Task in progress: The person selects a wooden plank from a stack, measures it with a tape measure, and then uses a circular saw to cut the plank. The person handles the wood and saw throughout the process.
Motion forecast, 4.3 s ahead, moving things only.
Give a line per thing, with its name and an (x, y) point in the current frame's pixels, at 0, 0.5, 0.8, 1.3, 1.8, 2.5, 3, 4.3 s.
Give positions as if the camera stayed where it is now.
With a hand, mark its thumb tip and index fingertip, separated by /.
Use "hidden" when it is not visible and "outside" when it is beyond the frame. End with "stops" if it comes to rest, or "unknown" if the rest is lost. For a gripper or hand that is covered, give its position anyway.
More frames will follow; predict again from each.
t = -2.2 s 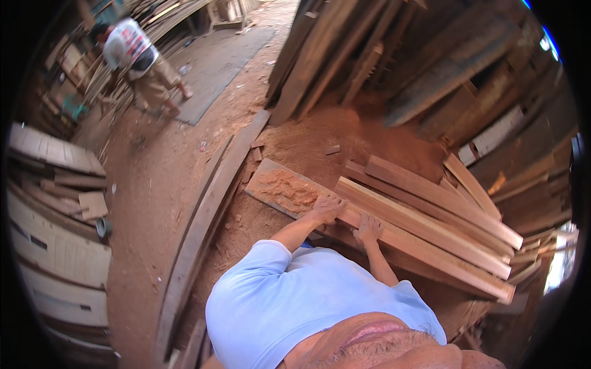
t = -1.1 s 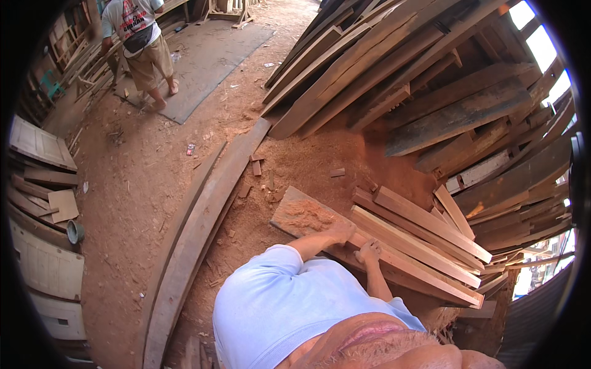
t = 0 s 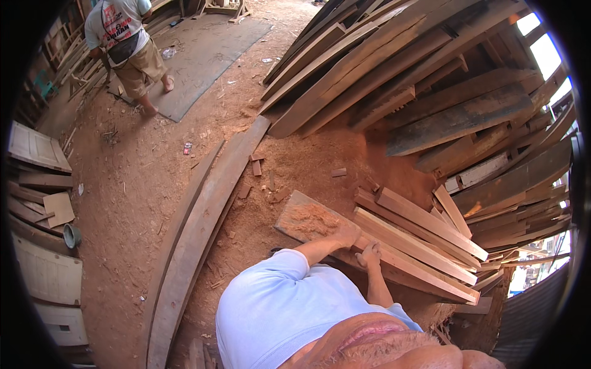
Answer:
long reddish wooden beam: (416, 268) (416, 269) (416, 270) (416, 271) (419, 273) (424, 278) (424, 274) (442, 288)
left hand: (347, 245)/(354, 234) (347, 247)/(356, 237) (346, 248)/(353, 234) (345, 245)/(354, 231) (343, 246)/(352, 231) (358, 250)/(367, 238) (352, 245)/(361, 231) (425, 284)/(424, 273)
right hand: (357, 256)/(376, 241) (355, 256)/(376, 243) (355, 255)/(375, 242) (356, 257)/(372, 241) (359, 273)/(365, 269) (359, 313)/(358, 314) (332, 331)/(329, 333) (371, 334)/(367, 336)

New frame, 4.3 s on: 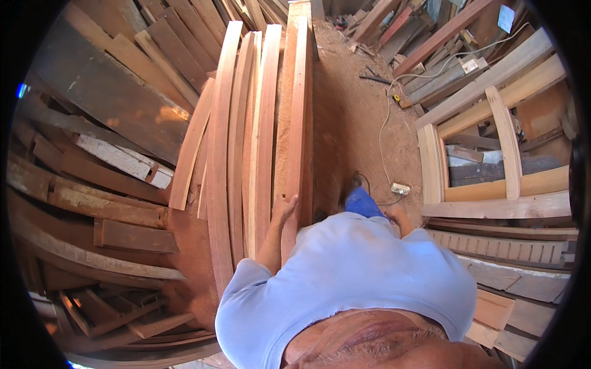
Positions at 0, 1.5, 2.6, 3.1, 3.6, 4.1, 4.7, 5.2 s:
long reddish wooden beam: (296, 138) (300, 70) (282, 89) (297, 123) (300, 119) (244, 227) stops
left hand: (297, 195)/(283, 193) (303, 66)/(294, 75) (307, 54)/(292, 61) (297, 79)/(301, 89) (298, 75)/(301, 83) (311, 74)/(314, 82) (381, 79)/(383, 81) (385, 136)/(386, 139)
right hand: (385, 211)/(388, 211) (374, 91)/(376, 94) (299, 22)/(304, 23) (291, 40)/(296, 39) (292, 47)/(296, 45) (285, 58)/(286, 58) (295, 73)/(288, 79) (291, 96)/(285, 94)

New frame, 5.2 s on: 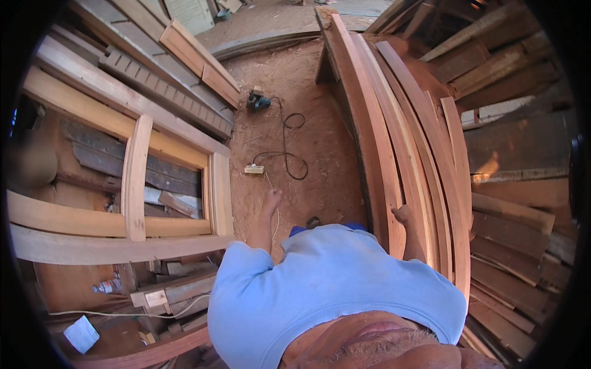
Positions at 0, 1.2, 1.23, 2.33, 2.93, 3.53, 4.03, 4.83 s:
teal circular saw: (258, 101) (258, 101) (258, 101) (258, 101) (258, 101) (258, 101) (257, 90) (258, 76)
left hand: (281, 191)/(279, 192) (283, 145)/(282, 149) (280, 149)/(278, 153) (263, 114)/(261, 121) (282, 101)/(273, 113) (259, 114)/(256, 122) (260, 113)/(259, 121) (281, 144)/(290, 155)
right hand: (392, 210)/(398, 214) (316, 91)/(317, 91) (316, 93)/(318, 93) (289, 57)/(292, 60) (265, 88)/(265, 91) (263, 111)/(255, 114) (264, 96)/(260, 97) (263, 79)/(262, 78)

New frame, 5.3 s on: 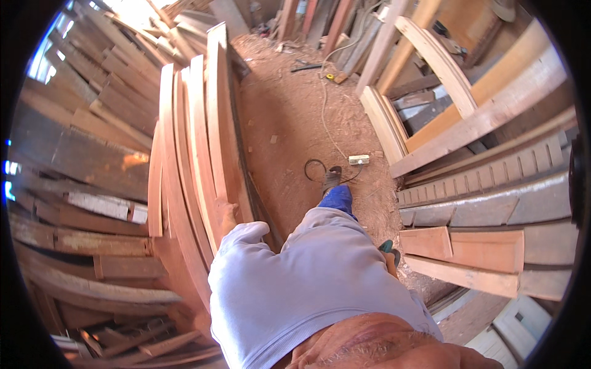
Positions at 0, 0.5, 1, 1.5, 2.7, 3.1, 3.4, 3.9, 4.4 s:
long reddish wooden beam: (220, 143) (218, 129) (214, 121) (221, 136) (214, 83) (210, 76) (211, 64) (212, 57) (217, 47)
teal circular saw: (390, 253) (379, 229) (369, 167) (334, 124) (300, 78) (298, 63) (296, 57) (290, 54) (292, 40)
left hand: (266, 211)/(251, 209) (237, 204)/(224, 202) (229, 167)/(216, 166) (231, 167)/(218, 167) (227, 87)/(216, 81) (225, 64)/(218, 57) (227, 61)/(219, 54) (226, 56)/(216, 52) (232, 45)/(227, 43)
right hand: (374, 242)/(379, 244) (366, 216)/(370, 220) (360, 164)/(363, 168) (333, 122)/(334, 125) (293, 80)/(299, 82) (295, 61)/(297, 63) (294, 54)/(295, 56) (289, 50)/(292, 54) (288, 40)/(292, 42)

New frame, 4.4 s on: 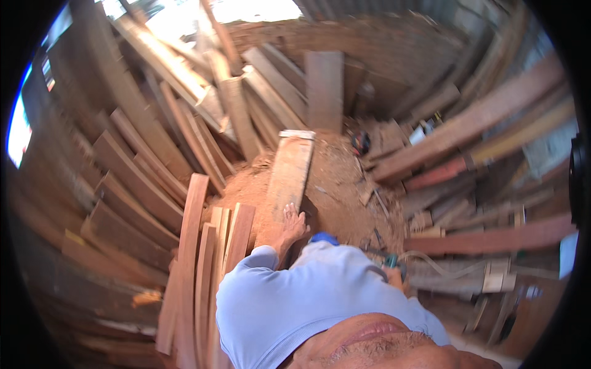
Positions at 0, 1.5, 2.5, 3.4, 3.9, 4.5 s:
long reddish wooden beam: (282, 254) (267, 261) stops
teal circular saw: (388, 263) (362, 257) (313, 227) (300, 212) stops
left hand: (308, 228)/(302, 211) (387, 259)/(357, 265) (322, 251)/(310, 240) (305, 232)/(298, 231) stops
right hand: (383, 266)/(384, 271) (357, 248)/(360, 258) (324, 211)/(319, 221) (309, 198)/(303, 202) stops

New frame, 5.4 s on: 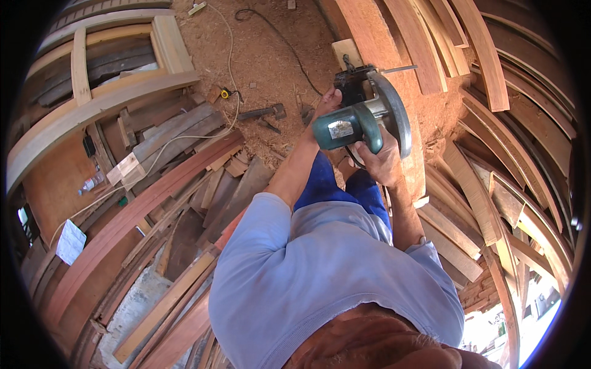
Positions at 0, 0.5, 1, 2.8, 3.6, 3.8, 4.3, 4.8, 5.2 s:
teal circular saw: (360, 114) (358, 110) (357, 105) (348, 84) (344, 68) (343, 65) (339, 56) (336, 47) (333, 40)
left hand: (340, 91)/(351, 84) (338, 85)/(348, 79) (337, 81)/(347, 74) (328, 61)/(339, 55) (323, 47)/(336, 42) (322, 44)/(334, 40) (319, 36)/(330, 32) (317, 29)/(328, 25) (314, 24)/(324, 21)
right hand: (360, 144)/(361, 129) (359, 139)/(360, 125) (357, 134)/(358, 122) (347, 107)/(352, 103) (345, 93)/(346, 85) (343, 88)/(344, 81) (339, 77)/(340, 66) (335, 66)/(338, 57) (331, 54)/(337, 51)

